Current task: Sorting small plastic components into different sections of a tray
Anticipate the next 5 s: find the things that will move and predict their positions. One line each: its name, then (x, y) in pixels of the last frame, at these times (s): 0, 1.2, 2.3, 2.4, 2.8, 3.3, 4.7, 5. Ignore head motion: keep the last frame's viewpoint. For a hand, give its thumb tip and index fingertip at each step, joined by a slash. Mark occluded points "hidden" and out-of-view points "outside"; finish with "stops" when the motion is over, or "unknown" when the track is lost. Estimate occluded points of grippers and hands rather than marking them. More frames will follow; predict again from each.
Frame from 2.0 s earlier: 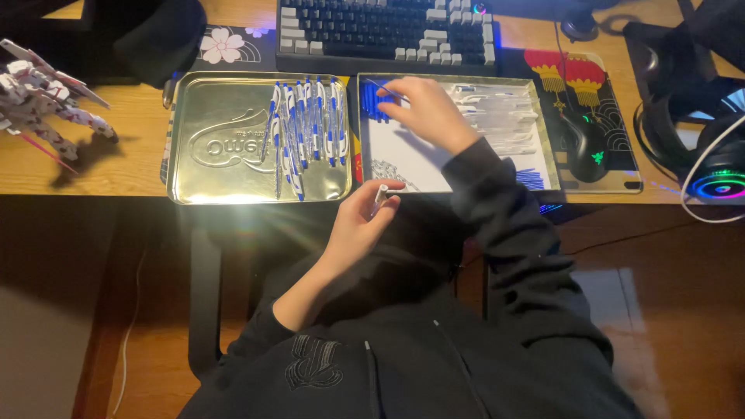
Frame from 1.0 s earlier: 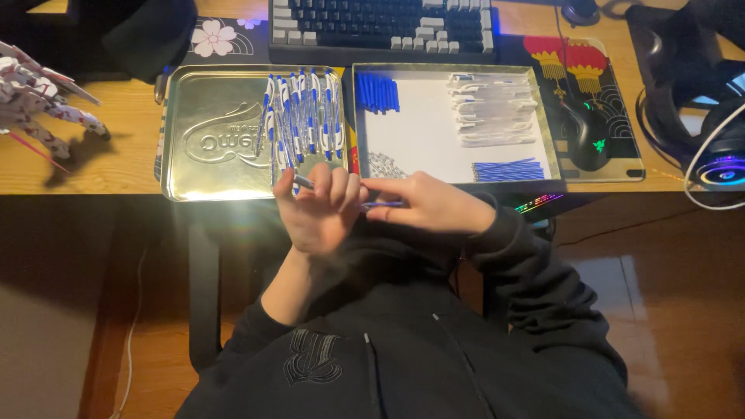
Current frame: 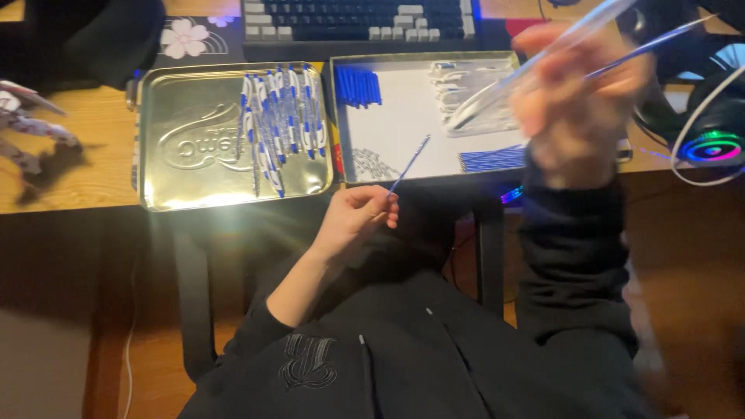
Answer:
thin blue ink refill: (646, 49) (515, 118) (392, 168) (420, 159) (484, 126) (503, 121) hidden hidden
thin blue ink refill: (407, 168) (427, 171) hidden hidden hidden hidden hidden hidden
blue and white click pen: (271, 163) (271, 163) (271, 163) (271, 163) (271, 163) (271, 163) (298, 157) (297, 153)
left hand: (391, 198)/(395, 205) (395, 194)/(399, 200) (385, 193)/(393, 194) (388, 195)/(401, 184) (370, 185)/(386, 178) (259, 140)/(263, 133) (268, 129)/(269, 117) (270, 117)/(278, 111)
right hand: (549, 61)/(526, 47) (476, 132)/(461, 125) (388, 174)/(379, 168) (422, 163)/(411, 153) (487, 138)/(490, 135) (494, 133)/(499, 136) (458, 151)/(449, 151) (446, 158)/(434, 164)

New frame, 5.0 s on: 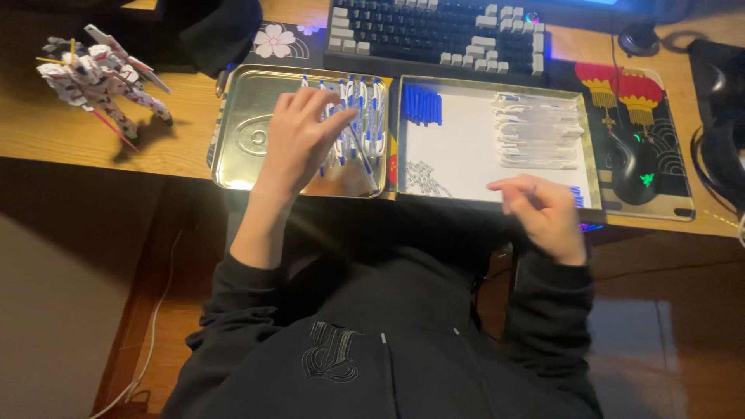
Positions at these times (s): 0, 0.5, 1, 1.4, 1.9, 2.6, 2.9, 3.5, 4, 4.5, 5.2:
thin blue ink refill: hidden hidden (507, 208) (489, 214) (461, 230) (491, 221) (498, 202) (520, 222) (540, 219) (499, 146) (452, 63)
blue and white click pen: (362, 158) (475, 212) (445, 190) (423, 182) (417, 194) (431, 206) (440, 210) (451, 217) (441, 201) (420, 204) (427, 206)
blue plastic pen plunger: hidden hidden hidden hidden hidden hidden hidden (471, 212) (480, 202) (446, 218) (443, 95)
left hand: (345, 122)/(354, 117) (419, 204)/(424, 199) (440, 210)/(442, 196) (432, 194)/(437, 188) (422, 186)/(420, 173) (439, 213)/(435, 201) (447, 224)/(438, 210) (449, 229)/(443, 217) (441, 210)/(448, 205) (443, 213)/(441, 206) (439, 212)/(442, 212)
right hand: (504, 186)/(491, 189) (470, 213)/(480, 191) (482, 195)/(460, 176) (473, 199)/(446, 199) (434, 208)/(431, 197) (460, 208)/(445, 202) (480, 204)/(461, 196) (473, 208)/(469, 204) (492, 212)/(483, 214) (449, 224)/(450, 213) (439, 97)/(449, 77)

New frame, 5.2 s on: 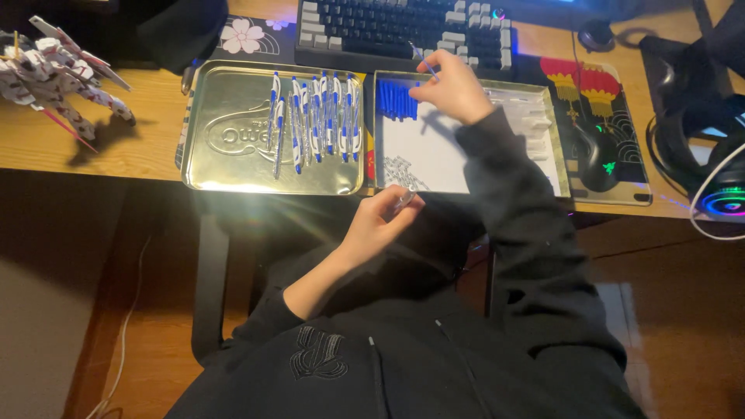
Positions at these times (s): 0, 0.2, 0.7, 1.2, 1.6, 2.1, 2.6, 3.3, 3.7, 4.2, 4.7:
thin blue ink refill: (423, 59) (414, 53) (425, 88) (466, 128) (502, 163) (590, 89) hidden hidden (498, 113) (452, 121) (503, 131)
blue and white click pen: (404, 201) (407, 200) (395, 193) (394, 194) (444, 173) (514, 95) (563, 51) hidden hidden hidden hidden
thin blue ink refill: hidden hidden hidden hidden (424, 181) (428, 186) (425, 176) (431, 173) (447, 191) hidden hidden
left hand: (416, 207)/(418, 207) (418, 207)/(420, 209) (405, 196)/(417, 202) (387, 184)/(381, 159) (408, 194)/(412, 167) (424, 208)/(438, 202) (419, 202)/(434, 202) (422, 203)/(437, 206) (428, 214)/(443, 218) (407, 199)/(432, 197) (422, 208)/(437, 205)
right hand: (411, 93)/(420, 73) (396, 82)/(413, 71) (412, 103)/(413, 115) (412, 218)/(395, 195) (446, 177)/(445, 159) (520, 91)/(496, 88) (561, 76)/(569, 46) (520, 113)/(515, 126) (453, 125)/(452, 120) (430, 132)/(421, 139) (499, 138)/(498, 129)

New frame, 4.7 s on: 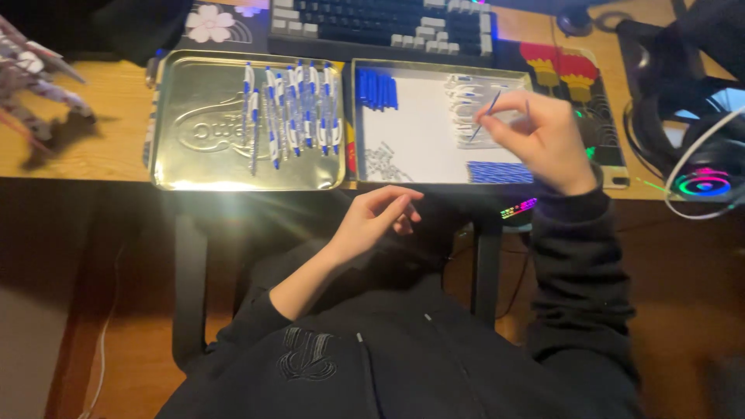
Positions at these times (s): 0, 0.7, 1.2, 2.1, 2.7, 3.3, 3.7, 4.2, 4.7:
thin blue ink refill: (485, 116) (504, 143) (508, 137) hidden hidden (445, 187) (448, 208) (431, 210) (446, 195)
blue and white click pen: (247, 97) (247, 97) (247, 97) (222, 121) (439, 192) (383, 167) (374, 187) (382, 183) (391, 185)
left hand: (406, 198)/(421, 195) (367, 177)/(384, 167) (269, 138)/(268, 133) (227, 147)/(214, 144) (407, 212)/(411, 190) (372, 171)/(390, 180) (375, 175)/(380, 164) (376, 173)/(377, 162) (398, 196)/(394, 182)
right hand: (482, 123)/(481, 115) (501, 156)/(506, 158) (496, 144)/(497, 145) (483, 169)/(472, 171) (442, 180)/(441, 182) (449, 173)/(421, 170) (419, 191)/(416, 182) (403, 193)/(397, 187) (421, 192)/(411, 189)

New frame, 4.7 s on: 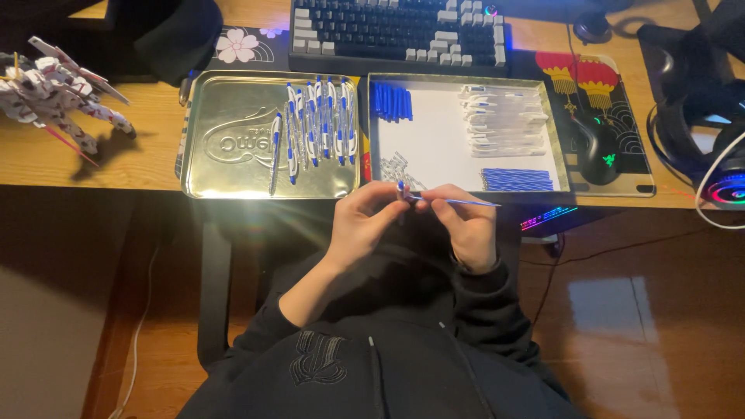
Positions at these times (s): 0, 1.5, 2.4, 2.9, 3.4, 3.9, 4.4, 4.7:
thin blue ink refill: (456, 201) (536, 222) (393, 58) (434, 84) (489, 120) (644, 59) (589, 77) (564, 85)
blue and white click pen: (403, 192) (435, 214) (444, 241) (399, 197) (416, 144) (523, 68) (528, 81) (518, 114)
blue plastic pen plunger: hidden (472, 191) (396, 91) hidden hidden hidden hidden hidden
thin blue ink refill: hidden hidden hidden hidden (399, 156) (429, 166) (424, 161) (427, 160)
left hand: (408, 202)/(405, 189) (428, 224)/(432, 213) (434, 248)/(437, 245) (404, 205)/(381, 149) (375, 174)/(376, 160) (412, 198)/(420, 197) stops
right hand: (432, 199)/(422, 196) (483, 207)/(477, 193) (383, 75)/(392, 65) (404, 153)/(398, 165) (428, 136)/(424, 123) (546, 51)/(529, 47) (535, 100)/(540, 75) (527, 133)/(528, 114)

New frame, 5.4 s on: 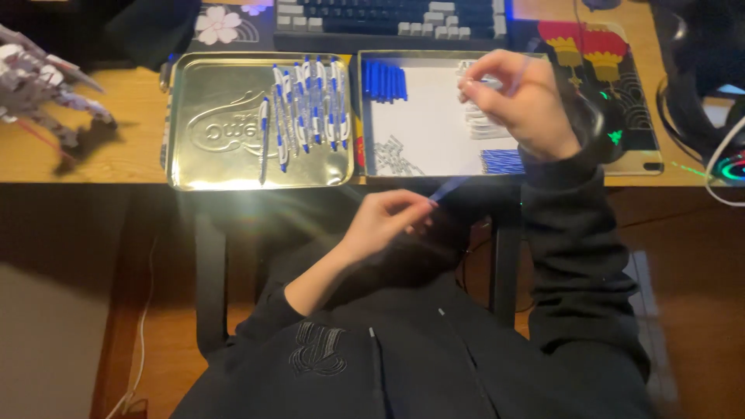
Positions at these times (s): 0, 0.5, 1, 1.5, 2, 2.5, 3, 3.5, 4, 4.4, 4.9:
thin blue ink refill: (519, 77) (519, 103) (519, 122) (518, 136) (530, 132) (488, 165) (476, 187) (431, 204) (446, 190) (450, 192) (468, 192)
blue and white click pen: (264, 140) (264, 140) (264, 140) (268, 129) (251, 117) (419, 179) (392, 182) (383, 169) (402, 186) (403, 183) (413, 189)
left hand: (428, 208)/(431, 205) (417, 201)/(426, 200) (365, 167)/(380, 155) (261, 128)/(264, 119) (249, 136)/(238, 108) (417, 200)/(417, 176) (398, 181)/(396, 163) (390, 174)/(384, 158) (409, 200)/(401, 177) (406, 197)/(401, 181) (419, 209)/(407, 192)
right hand: (461, 90)/(461, 82) (394, 101)/(390, 114) (494, 127)/(487, 122) (509, 148)/(514, 145) (510, 136)/(512, 140) (481, 156)/(458, 160) (456, 174)/(450, 167) (412, 195)/(401, 183) (434, 185)/(413, 185) (432, 187)/(413, 186) (428, 192)/(426, 180)

